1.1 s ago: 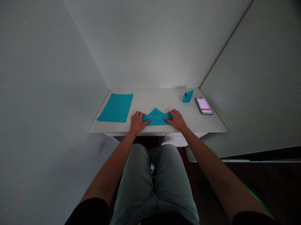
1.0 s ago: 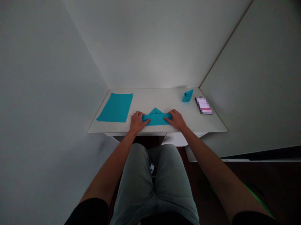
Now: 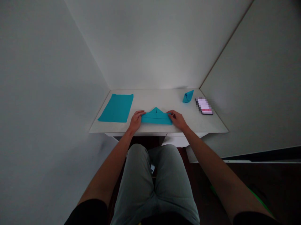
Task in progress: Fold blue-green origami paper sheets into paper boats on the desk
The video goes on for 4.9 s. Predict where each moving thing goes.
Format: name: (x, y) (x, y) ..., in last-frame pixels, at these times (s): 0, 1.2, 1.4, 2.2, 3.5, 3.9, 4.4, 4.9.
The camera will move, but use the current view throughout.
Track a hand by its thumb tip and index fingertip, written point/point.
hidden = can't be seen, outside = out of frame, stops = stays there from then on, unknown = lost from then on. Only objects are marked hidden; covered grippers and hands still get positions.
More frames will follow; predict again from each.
blue-green folded origami paper: (157, 117) (159, 112) (160, 111) (165, 111) (163, 115) (161, 114) (155, 114) (156, 114)
left hand: (140, 115)/(146, 113) (142, 116)/(146, 113) (149, 121)/(147, 111) (155, 112)/(154, 113) (152, 113)/(150, 110) (151, 112)/(149, 111) (145, 109)/(143, 109) (146, 109)/(143, 111)
right hand: (169, 115)/(166, 114) (170, 114)/(170, 114) (171, 112)/(171, 114) (177, 108)/(177, 110) (171, 112)/(173, 112) (171, 113)/(173, 108) (169, 119)/(166, 113) (167, 116)/(168, 116)

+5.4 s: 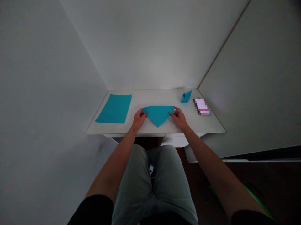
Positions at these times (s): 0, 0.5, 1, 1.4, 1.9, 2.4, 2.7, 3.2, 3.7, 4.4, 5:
blue-green folded origami paper: (159, 115) (159, 116) (159, 109) (159, 109) (158, 110) (159, 113) (160, 114) (161, 114) (159, 117) stops
left hand: (148, 112)/(147, 111) (145, 114)/(148, 110) (149, 111)/(146, 112) (151, 114)/(148, 112) (150, 113)/(148, 111) (150, 113)/(148, 115) (150, 112)/(147, 115) (155, 119)/(153, 119) (153, 120)/(154, 115) (152, 115)/(151, 115) (152, 118)/(153, 115)
right hand: (170, 113)/(171, 108) (171, 115)/(169, 111) (169, 112)/(171, 114) (170, 114)/(169, 111) (169, 114)/(168, 110) (170, 111)/(168, 111) (170, 111)/(169, 110) (166, 116)/(165, 111) (165, 119)/(162, 115) (165, 117)/(165, 117) (167, 116)/(164, 113)

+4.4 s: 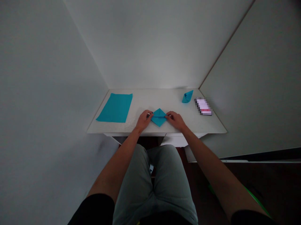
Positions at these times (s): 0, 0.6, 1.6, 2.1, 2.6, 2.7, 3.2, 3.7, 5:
blue-green folded origami paper: (159, 117) (159, 116) (160, 114) (163, 116) (161, 117) (161, 118) (162, 117) (163, 116) (166, 118)
left hand: (153, 114)/(152, 115) (153, 118)/(154, 114) (155, 118)/(153, 117) (164, 123)/(161, 118) (164, 124)/(161, 115) (164, 124)/(161, 114) (163, 121)/(161, 115) (162, 119)/(161, 115) (162, 121)/(163, 113)

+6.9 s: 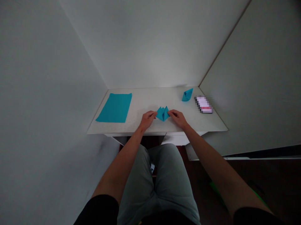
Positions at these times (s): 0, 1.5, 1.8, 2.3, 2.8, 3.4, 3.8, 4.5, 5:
blue-green folded origami paper: (163, 114) (165, 105) (172, 100) (177, 99) (174, 99) stops
blue-green origami paper sheet: (115, 108) (115, 108) (115, 108) (115, 108) (115, 107) (124, 112) (154, 114) (159, 110) (158, 123)
left hand: (157, 113)/(158, 116) (148, 109)/(148, 111) (152, 111)/(152, 115) (152, 111)/(152, 114) (123, 123)/(118, 117) (131, 120)/(132, 120) (160, 121)/(160, 122) (148, 110)/(147, 108) (145, 116)/(146, 114)
right hand: (168, 112)/(167, 115) (172, 109)/(174, 113) (181, 105)/(181, 109) (180, 107)/(182, 108) (180, 107)/(179, 106) (177, 108)/(178, 107) (161, 121)/(163, 109) (169, 107)/(167, 105) (169, 114)/(168, 113)

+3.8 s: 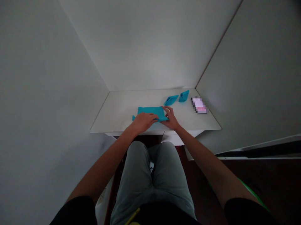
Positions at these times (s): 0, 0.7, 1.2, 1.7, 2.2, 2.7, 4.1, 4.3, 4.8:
blue-green origami paper sheet: (151, 114) (156, 111) (156, 123) (155, 123) (158, 123) (155, 119) stops
left hand: (158, 121)/(158, 121) (146, 111)/(146, 109) (144, 117)/(145, 114) (142, 116)/(143, 115) (145, 116)/(145, 115) (145, 115)/(142, 111) (150, 124)/(150, 121) (151, 123)/(150, 121) (151, 123)/(152, 118)
right hand: (159, 121)/(160, 110) (166, 108)/(164, 106) (166, 114)/(165, 113) (166, 116)/(165, 114) (169, 112)/(165, 113) (163, 115)/(163, 113) (161, 116)/(160, 112) (161, 117)/(160, 114) (159, 122)/(157, 116)

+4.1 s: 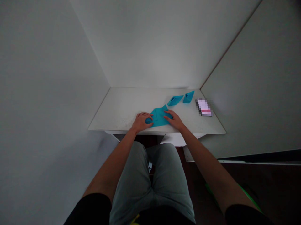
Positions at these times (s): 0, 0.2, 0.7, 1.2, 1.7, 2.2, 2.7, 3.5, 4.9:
left hand: (152, 123)/(153, 121) (153, 123)/(153, 120) (154, 123)/(154, 118) (156, 127)/(157, 118) (155, 124)/(154, 122) (150, 119)/(151, 114) (152, 120)/(147, 116) (146, 114)/(147, 113) (144, 112)/(140, 105)
right hand: (164, 116)/(163, 111) (164, 117)/(163, 114) (161, 122)/(160, 116) (159, 125)/(156, 118) (158, 127)/(157, 118) (163, 117)/(162, 114) (160, 120)/(164, 116) (170, 115)/(168, 113) (168, 115)/(166, 112)

